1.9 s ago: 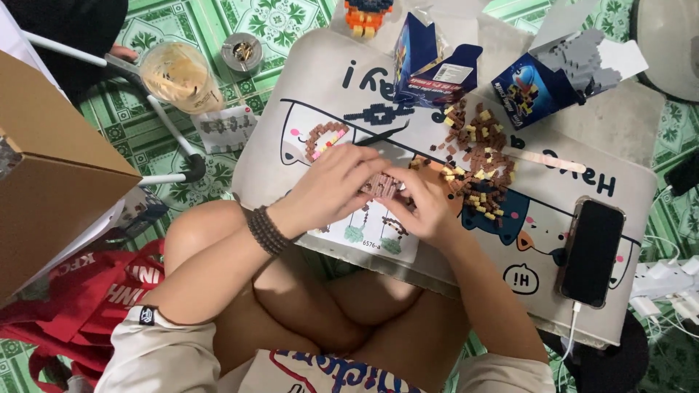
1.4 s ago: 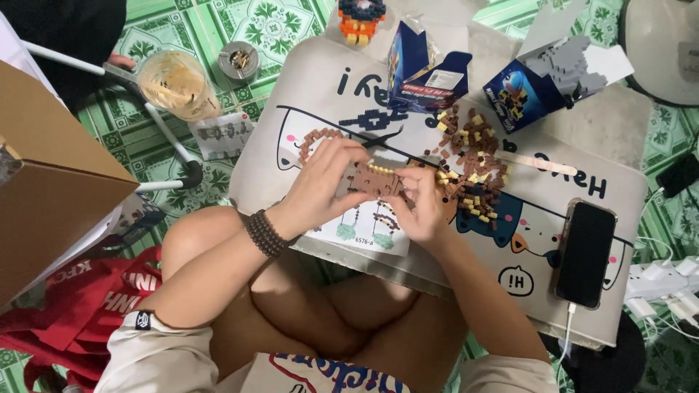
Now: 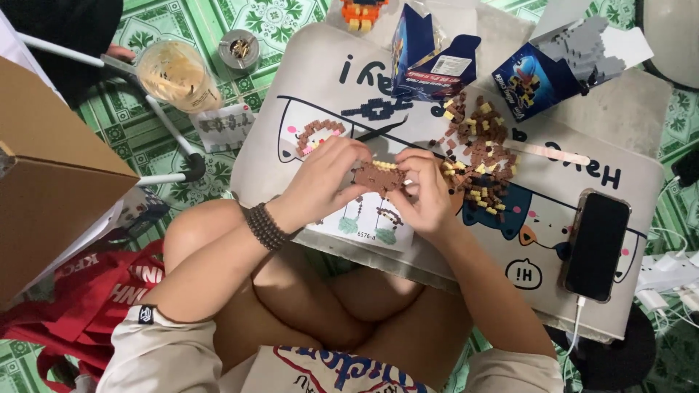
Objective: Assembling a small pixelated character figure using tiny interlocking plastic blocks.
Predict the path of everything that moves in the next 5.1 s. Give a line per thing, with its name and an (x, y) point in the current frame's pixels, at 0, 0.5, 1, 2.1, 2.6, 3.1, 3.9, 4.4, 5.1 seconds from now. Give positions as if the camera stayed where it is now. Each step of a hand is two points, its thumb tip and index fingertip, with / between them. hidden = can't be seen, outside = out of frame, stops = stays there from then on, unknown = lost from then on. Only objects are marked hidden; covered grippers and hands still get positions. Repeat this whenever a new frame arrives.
brown and yellow block figure body: (379, 177) (377, 172) (376, 175) (370, 186) (373, 192) (377, 217) (383, 230) stops
brown block ring with pink and yellow edge: (319, 135) (319, 135) (319, 135) (319, 135) (315, 132) (347, 163) (382, 206) (380, 211) (382, 217)
left hand: (368, 185)/(374, 157) (360, 180)/(369, 157) (360, 181)/(358, 176) (356, 159)/(358, 122) (318, 146)/(309, 103) (355, 174)/(350, 164) (385, 223)/(386, 194) (380, 229)/(387, 200) (381, 233)/(381, 206)
right hand: (393, 184)/(399, 168) (386, 188)/(395, 157) (390, 184)/(388, 158) (385, 203)/(382, 168) (380, 215)/(376, 171) (390, 228)/(381, 187) (397, 207)/(381, 181) (396, 214)/(384, 190) (393, 218)/(382, 204)

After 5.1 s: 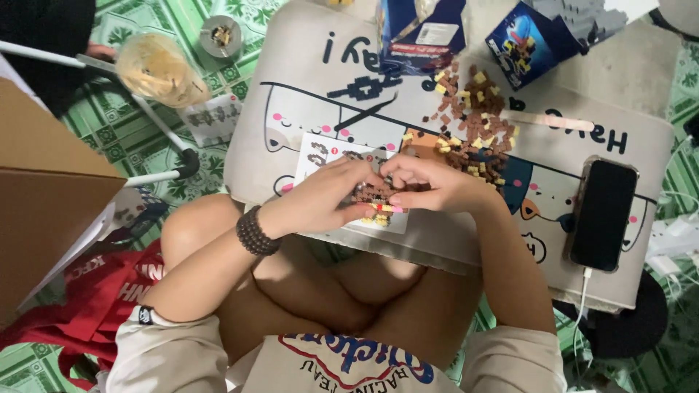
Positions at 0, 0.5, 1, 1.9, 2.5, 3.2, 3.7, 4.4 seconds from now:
brown and yellow block figure body: (378, 213) (378, 213) (378, 210) (381, 204) (378, 205) (372, 169) (374, 163) (378, 156)
brown block ring with pink and yellow edge: (378, 198) (382, 194) (382, 196) (388, 189) (384, 193) (370, 153) (371, 150) (376, 141)
left hand: (380, 213)/(378, 186) (380, 205)/(382, 179) (380, 188)/(372, 184) (380, 197)/(375, 185) (379, 202)/(376, 186) (360, 161)/(365, 142) (366, 173)/(367, 144) (369, 169)/(365, 133)
right hand: (391, 198)/(379, 184) (386, 192)/(378, 177) (388, 191)/(388, 191) (383, 207)/(387, 189) (390, 206)/(386, 189) (368, 194)/(373, 143) (386, 170)/(384, 144) (382, 159)/(397, 134)

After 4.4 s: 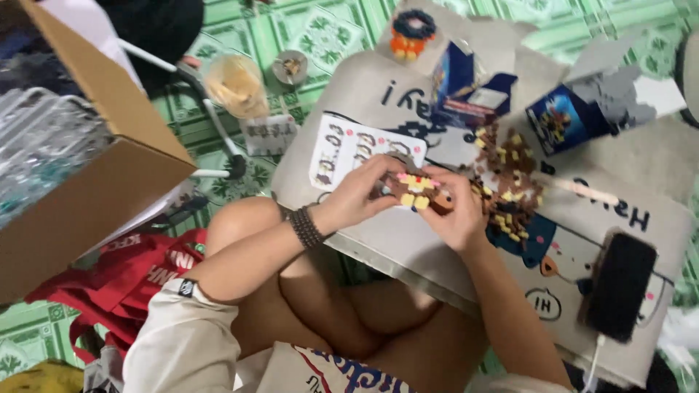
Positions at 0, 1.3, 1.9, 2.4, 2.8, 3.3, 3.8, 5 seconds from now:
brown and yellow block figure body: (416, 192) (414, 186) (407, 197) (401, 197) (398, 178) (403, 182) (407, 186) (416, 195)
brown block ring with pink and yellow edge: (416, 179) (420, 176) (423, 198) (415, 198) (402, 168) (406, 173) (412, 175) (418, 181)
left hand: (405, 202)/(408, 170) (416, 201)/(423, 167) (409, 209)/(425, 177) (412, 210)/(422, 178) (398, 195)/(409, 159) (405, 193)/(414, 164) (404, 201)/(415, 166) (401, 201)/(411, 170)
right hand: (418, 196)/(435, 176) (419, 199)/(437, 168) (414, 215)/(449, 183) outside (406, 197)/(416, 162) (406, 194)/(416, 163) (405, 203)/(427, 163) (432, 190)/(432, 172)

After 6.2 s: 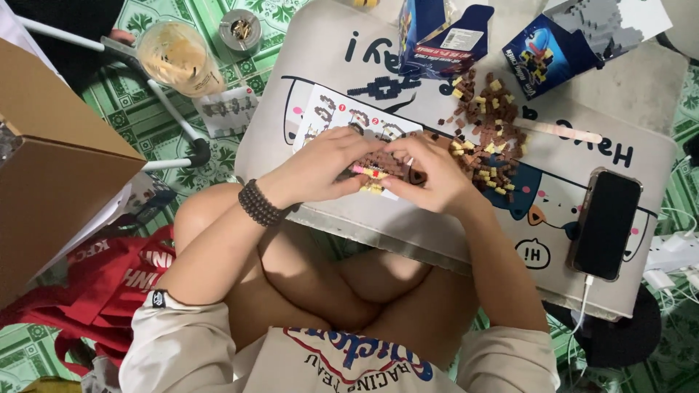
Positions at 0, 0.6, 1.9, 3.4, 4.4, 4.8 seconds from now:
brown and yellow block figure body: (380, 175) (358, 127) (339, 137) (338, 130) stops
brown block ring with pink and yellow edge: (381, 165) (358, 114) (340, 126) stops
tiny yellow block: hidden hidden hidden (443, 154) (432, 174) (431, 170)
left hand: (368, 178)/(381, 149) (350, 129)/(352, 106) (334, 146)/(345, 105) (399, 270)/(426, 237) (421, 199)/(429, 173) (430, 209)/(438, 171)
right hand: (388, 183)/(385, 150) (405, 157)/(400, 143) (438, 132)/(431, 125) (439, 154)/(439, 150) (482, 135)/(478, 134) (469, 124)/(464, 121)

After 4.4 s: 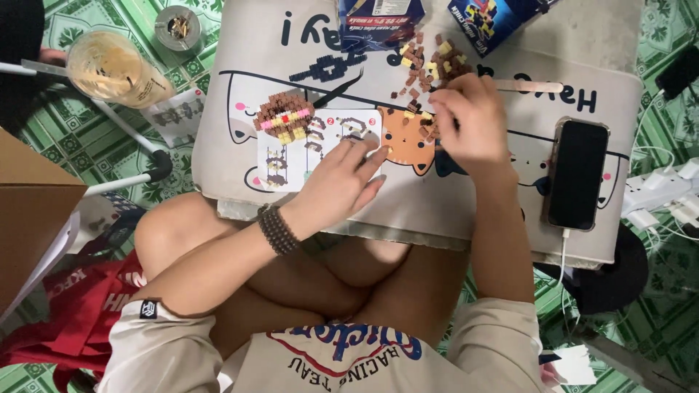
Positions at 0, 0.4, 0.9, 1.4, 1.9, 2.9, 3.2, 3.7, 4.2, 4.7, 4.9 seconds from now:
tiny yellow block: (389, 151) (388, 147) (389, 127) (386, 131) stops
small brown block piece: hidden hidden hidden hidden hidden hidden hidden hidden (339, 138) (350, 162) (354, 162)
left hand: (382, 179)/(386, 150) (394, 187)/(396, 147) (392, 181)/(386, 130) (391, 181)/(386, 139) (391, 175)/(384, 141) (379, 194)/(378, 191) (380, 192)/(379, 189) (378, 187)/(386, 187) (331, 137)/(343, 137) (342, 159)/(346, 163) (350, 159)/(352, 164)
right hand: (434, 102)/(431, 101) (419, 93)/(415, 89) (415, 111)/(409, 113) (402, 138)/(396, 129) (388, 164)/(392, 160) (410, 130)/(409, 127) (410, 128)/(406, 127) (399, 152)/(400, 149) (386, 129)/(385, 138) (367, 159)/(362, 163) (360, 163)/(358, 168)

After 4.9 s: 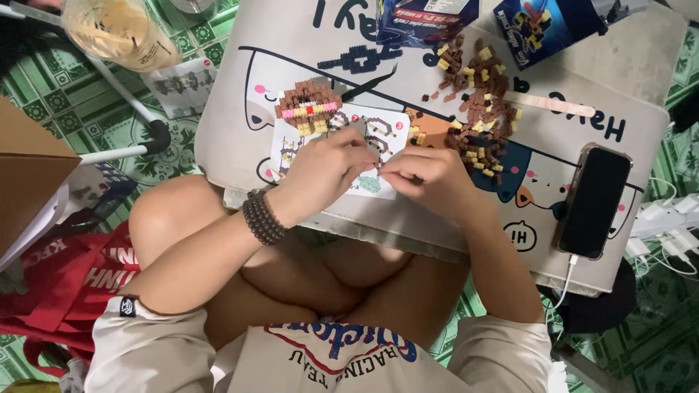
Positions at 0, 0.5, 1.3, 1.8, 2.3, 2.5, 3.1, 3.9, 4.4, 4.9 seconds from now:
small brown block piece: (378, 165) (379, 169) (391, 171) (385, 169) (383, 172) (385, 169) (386, 174) (388, 173) (388, 175) (404, 182)
left hand: (374, 162)/(375, 166) (373, 165)/(376, 171) (375, 173)/(377, 176) (362, 172)/(378, 171) (373, 174)/(380, 173) (372, 169)/(373, 171) (377, 170)/(376, 171) (375, 173)/(375, 181) (375, 179)/(373, 181) (387, 202)/(399, 190)
right hand: (384, 168)/(382, 172) (385, 168)/(384, 174) (390, 169)/(394, 178) (419, 168)/(417, 158) (409, 170)/(406, 168) (391, 177)/(389, 173) (391, 175)/(392, 175) (391, 178)/(392, 178) (426, 157)/(418, 153) (464, 109)/(451, 83)

